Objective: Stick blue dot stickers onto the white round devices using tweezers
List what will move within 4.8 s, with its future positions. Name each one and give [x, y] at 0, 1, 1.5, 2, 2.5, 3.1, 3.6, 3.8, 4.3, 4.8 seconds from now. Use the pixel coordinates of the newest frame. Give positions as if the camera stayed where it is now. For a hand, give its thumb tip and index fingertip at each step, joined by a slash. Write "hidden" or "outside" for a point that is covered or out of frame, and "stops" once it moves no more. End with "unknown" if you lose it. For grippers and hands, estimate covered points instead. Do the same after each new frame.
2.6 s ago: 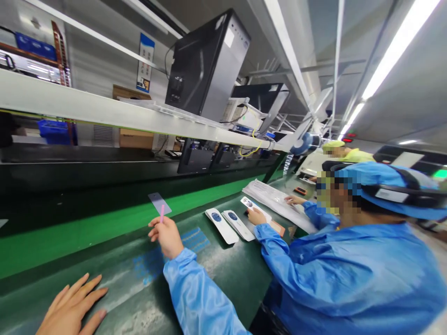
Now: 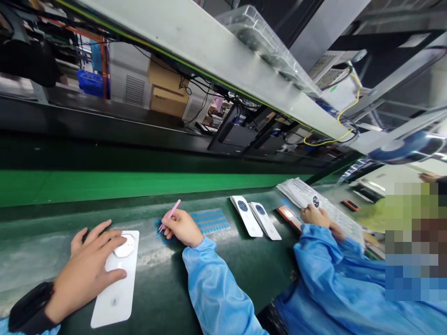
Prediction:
pink tweezers: [169, 216] [159, 224] [158, 226] [157, 226] [157, 226] stops
white phone back cover: [117, 278] [129, 286] [128, 285] [127, 286] stops
left hand: [118, 267]/[126, 244] [123, 280]/[137, 247] [121, 279]/[134, 249] [120, 280]/[133, 250] [122, 278]/[133, 250] [123, 278]/[133, 251] [123, 278]/[132, 252] [123, 277]/[134, 256] stops
right hand: [155, 220]/[162, 224] [141, 229]/[148, 238] [141, 231]/[147, 236] [144, 232]/[147, 237] [144, 233]/[146, 238] [143, 233]/[146, 238] [141, 234]/[144, 237] stops

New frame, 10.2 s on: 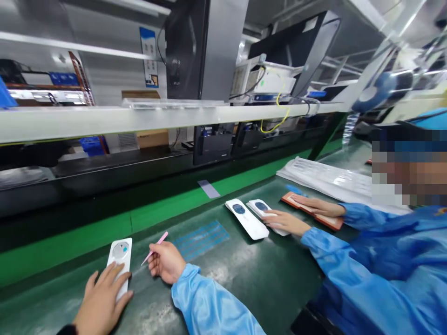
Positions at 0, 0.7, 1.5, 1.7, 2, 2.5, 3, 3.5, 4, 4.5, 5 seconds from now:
pink tweezers: [155, 248] [155, 248] [155, 248] [156, 248] [160, 248] [184, 202] [181, 203] [174, 217] [161, 241] [163, 243] [166, 238]
white phone back cover: [118, 268] [91, 230] [70, 240] stops
white phone back cover: [208, 189] [208, 189] [208, 189] [208, 189] [208, 189] [168, 200] [169, 199] [148, 237] [101, 325] [113, 324] outside
left hand: [121, 294]/[129, 276] [101, 244]/[98, 244] [126, 285]/[134, 271] [130, 290]/[137, 277] [133, 289]/[138, 278] [145, 288]/[152, 275] [153, 285]/[156, 272] [132, 274]/[138, 262] [135, 309]/[143, 274] outside/[149, 299] outside/[147, 305]
right hand: [145, 244]/[148, 253] [143, 247]/[151, 254] [141, 248]/[151, 253] [140, 248]/[151, 254] [149, 243]/[153, 250] [184, 202]/[183, 205] [180, 203]/[183, 204] unknown

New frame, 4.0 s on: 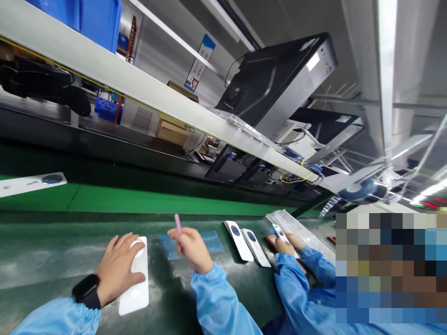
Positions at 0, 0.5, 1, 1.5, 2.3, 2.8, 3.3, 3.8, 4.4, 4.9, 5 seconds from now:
pink tweezers: [179, 229] [172, 230] [176, 227] [164, 233] [159, 236] [162, 233] [156, 240] stops
white phone back cover: [135, 276] [134, 292] [127, 304] [120, 304] stops
left hand: [133, 276]/[144, 249] [128, 302]/[145, 272] [127, 300]/[143, 276] [123, 293]/[137, 270] [124, 291]/[136, 268] [120, 296]/[131, 270] [120, 297]/[133, 270] [121, 298]/[129, 276] stops
right hand: [170, 234]/[169, 241] [166, 228]/[166, 234] [166, 229]/[169, 232] [151, 239]/[155, 240] [147, 243]/[149, 244] [149, 238]/[154, 243] [141, 245]/[145, 253] [140, 247]/[144, 254] stops

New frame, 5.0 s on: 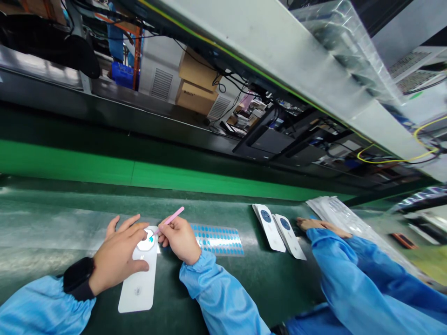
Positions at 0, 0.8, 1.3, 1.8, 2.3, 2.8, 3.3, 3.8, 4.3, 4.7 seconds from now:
pink tweezers: [170, 220] [170, 220] [170, 219] [169, 220] [171, 218] [170, 218] [169, 219] [169, 219] [163, 226] [162, 228]
right hand: [152, 224]/[159, 230] [153, 225]/[159, 230] [152, 225]/[158, 230] [155, 227]/[158, 230] [154, 221]/[160, 225] [153, 220]/[160, 224] [151, 221]/[158, 225] [152, 227]/[156, 229] [151, 231]/[152, 234] [151, 233]/[152, 236]

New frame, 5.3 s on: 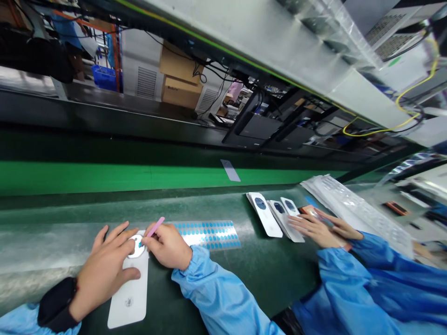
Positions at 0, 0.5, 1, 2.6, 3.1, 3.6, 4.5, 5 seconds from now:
pink tweezers: [153, 231] [161, 218] [160, 213] [157, 213] [200, 174] [191, 167] [139, 256] [169, 201]
white phone back cover: [129, 279] [129, 276] [122, 226] [86, 174] stops
white phone back cover: [230, 170] [230, 170] [230, 170] [230, 170] [197, 166] [187, 162] [106, 269] [113, 278]
blue dot sticker: [140, 245] [140, 245] [129, 207] hidden hidden hidden hidden hidden
left hand: [128, 270]/[133, 261] [126, 265]/[133, 254] [117, 231]/[120, 225] [101, 215]/[106, 208] unknown
right hand: [139, 241]/[141, 242] [144, 224]/[151, 227] [140, 214]/[152, 218] [140, 214]/[150, 219] [195, 175]/[193, 179] [189, 172]/[189, 169] [141, 268]/[144, 263] [155, 202]/[162, 207]

